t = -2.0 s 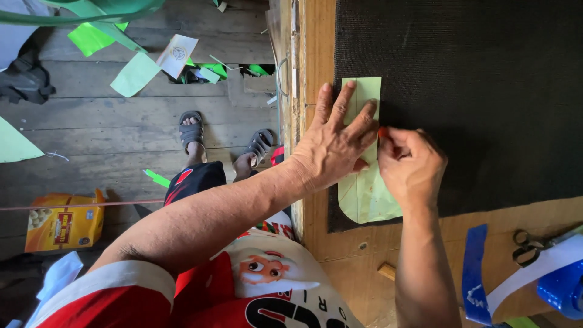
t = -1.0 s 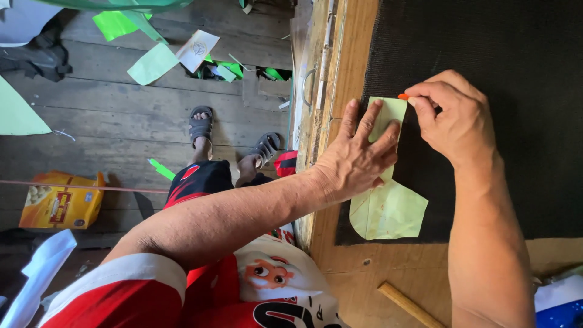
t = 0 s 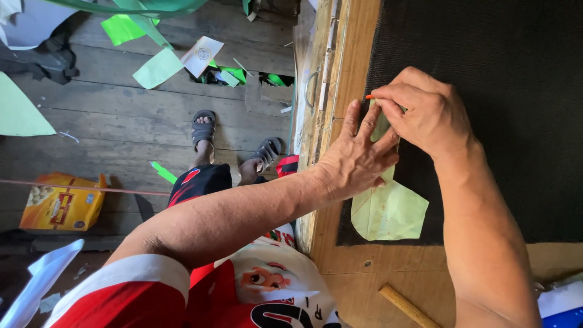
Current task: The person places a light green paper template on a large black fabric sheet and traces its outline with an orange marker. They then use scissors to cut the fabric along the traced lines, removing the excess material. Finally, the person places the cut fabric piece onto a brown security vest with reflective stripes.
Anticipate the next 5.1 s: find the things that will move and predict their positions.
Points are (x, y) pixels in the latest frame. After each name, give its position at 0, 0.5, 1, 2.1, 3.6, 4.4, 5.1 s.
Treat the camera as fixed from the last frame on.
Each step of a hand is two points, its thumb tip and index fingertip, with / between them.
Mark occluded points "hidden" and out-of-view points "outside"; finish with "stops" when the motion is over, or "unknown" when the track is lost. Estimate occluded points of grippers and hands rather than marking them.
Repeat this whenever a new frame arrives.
orange marking chalk: (370, 97) (374, 98) (412, 102) (358, 179) (367, 225) (372, 243) (384, 210)
left hand: (377, 182)/(392, 151) (378, 183)/(391, 153) (383, 185)/(395, 147) (371, 144)/(373, 146) (355, 154)/(372, 132) (352, 185)/(378, 142) (369, 193)/(370, 180)
right hand: (379, 96)/(373, 95) (383, 96)/(377, 97) (426, 100)/(417, 99) (366, 187)/(360, 182) (373, 229)/(365, 227) (379, 241)/(376, 244) (379, 215)/(383, 212)

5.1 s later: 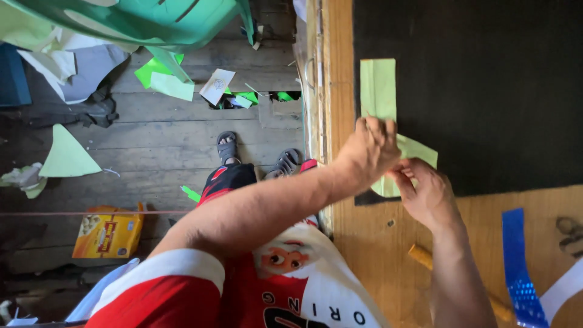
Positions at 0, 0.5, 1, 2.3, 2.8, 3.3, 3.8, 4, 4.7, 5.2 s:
orange marking chalk: (397, 167) (384, 103) (363, 118) (364, 69) (381, 33) (396, 106) (388, 106) (372, 100) (368, 119) (366, 165)
left hand: (378, 149)/(377, 136) (373, 158)/(376, 147) (370, 162)/(373, 144) (362, 159)/(375, 137) (370, 156)/(381, 131) (361, 131)/(362, 139) (374, 88)/(378, 71) (375, 85)/(381, 71) stops
right hand: (393, 172)/(397, 169) (385, 105)/(383, 94) (367, 116)/(364, 110) (367, 66)/(366, 60) (388, 27)/(390, 23) (403, 107)/(404, 104) (392, 108)/(391, 109) (378, 101)/(382, 101) (371, 123)/(370, 122) (373, 167)/(370, 170)

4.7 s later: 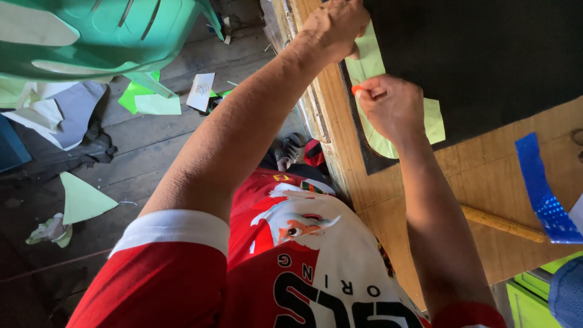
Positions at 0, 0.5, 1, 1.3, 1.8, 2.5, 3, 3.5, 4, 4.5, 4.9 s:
orange marking chalk: (357, 89) (367, 134) (380, 171) (377, 169) (376, 169) (375, 169) (388, 164) (414, 157) (442, 146) (507, 162) (465, 124)
left hand: (354, 57)/(358, 37) (354, 55)/(359, 34) (347, 50)/(351, 34) (357, 55)/(359, 50) (392, 140)/(413, 136) (393, 150)/(423, 149) (393, 149)/(423, 149) (388, 146)/(426, 148) (384, 143)/(424, 145) (385, 147)/(412, 146) (413, 148)/(418, 145)
right hand: (361, 92)/(359, 91) (374, 135)/(371, 138) (388, 175)/(389, 163) (383, 173)/(390, 157) (377, 167)/(385, 162) (372, 171)/(380, 176) (385, 169)/(392, 170) (413, 164)/(415, 162) (444, 152)/(441, 150) (506, 166)/(508, 169) (468, 127)/(475, 126)

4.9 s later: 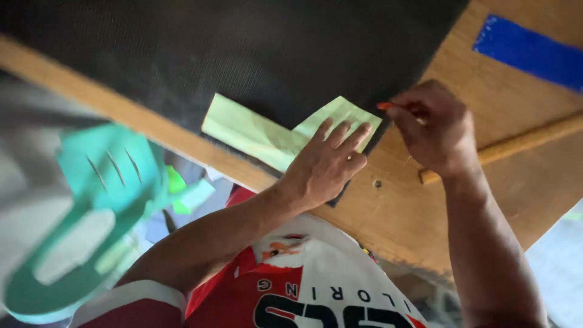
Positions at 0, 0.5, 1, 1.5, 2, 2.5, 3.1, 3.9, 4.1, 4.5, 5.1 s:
orange marking chalk: (384, 106) (350, 94) (369, 112) (364, 92) (292, 124) (285, 130) (341, 92) (290, 125) (286, 127) (275, 100) (322, 139)
left hand: (354, 163)/(358, 155) (350, 155)/(359, 139) (346, 161)/(360, 139) (353, 157)/(359, 137) (355, 162)/(359, 133) (352, 160)/(361, 133) (362, 160)/(363, 134) (362, 162)/(364, 135) (352, 164)/(362, 138) (352, 163)/(359, 140) (332, 192)/(333, 181)
right hand: (390, 107)/(396, 101) (364, 94)/(352, 84) (382, 111)/(377, 116) (373, 87)/(369, 87) (298, 113)/(292, 119) (293, 117)/(285, 126) (349, 81)/(343, 87) (296, 113)/(290, 120) (293, 117)/(288, 123) (287, 103)/(283, 91) (413, 184)/(403, 176)

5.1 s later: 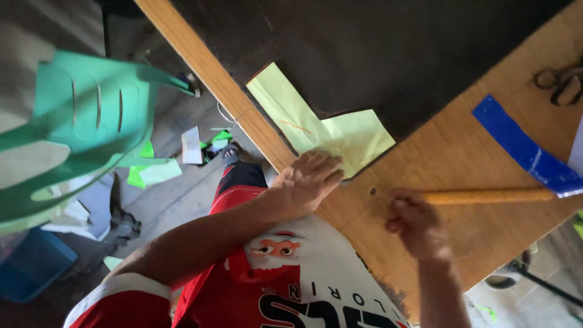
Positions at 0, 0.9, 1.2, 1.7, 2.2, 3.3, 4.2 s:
light green paper template: (319, 132) (339, 141) (518, 167) outside (568, 126) (568, 126) hidden
orange marking chalk: (346, 134) (386, 203) hidden hidden hidden hidden hidden
large metal scissors: (565, 80) (565, 80) (565, 80) (565, 80) (565, 80) hidden (199, 199)
left hand: (333, 186)/(340, 175) (336, 133)/(331, 125) (497, 148)/(488, 130) (351, 136)/(360, 121) (314, 127)/(325, 112) (206, 65)/(221, 67) (209, 50)/(202, 54)
right hand: (399, 201)/(392, 194) (403, 205)/(402, 190) (496, 202)/(505, 192) outside outside (544, 92)/(534, 94) (167, 241)/(163, 239)

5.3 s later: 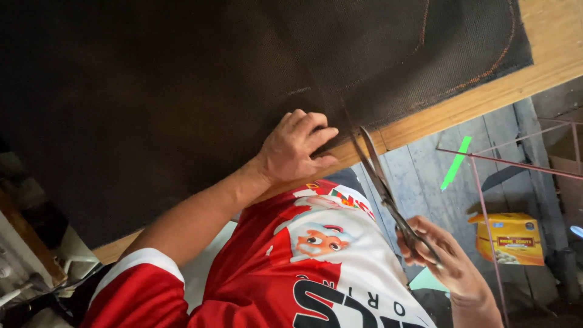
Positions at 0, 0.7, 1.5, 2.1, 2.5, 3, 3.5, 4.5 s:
large metal scissors: (390, 202) (387, 192) (373, 174) (372, 173) (370, 170) (370, 166) (370, 166) (367, 160)
left hand: (340, 158)/(334, 131) (328, 138)/(330, 132) stops
right hand: (419, 242)/(403, 242) (408, 228)/(392, 229) (389, 217)/(385, 215) (385, 220)/(386, 216) (382, 215)/(383, 215) (386, 210)/(379, 208) (381, 216)/(381, 214) (375, 210)/(379, 210)

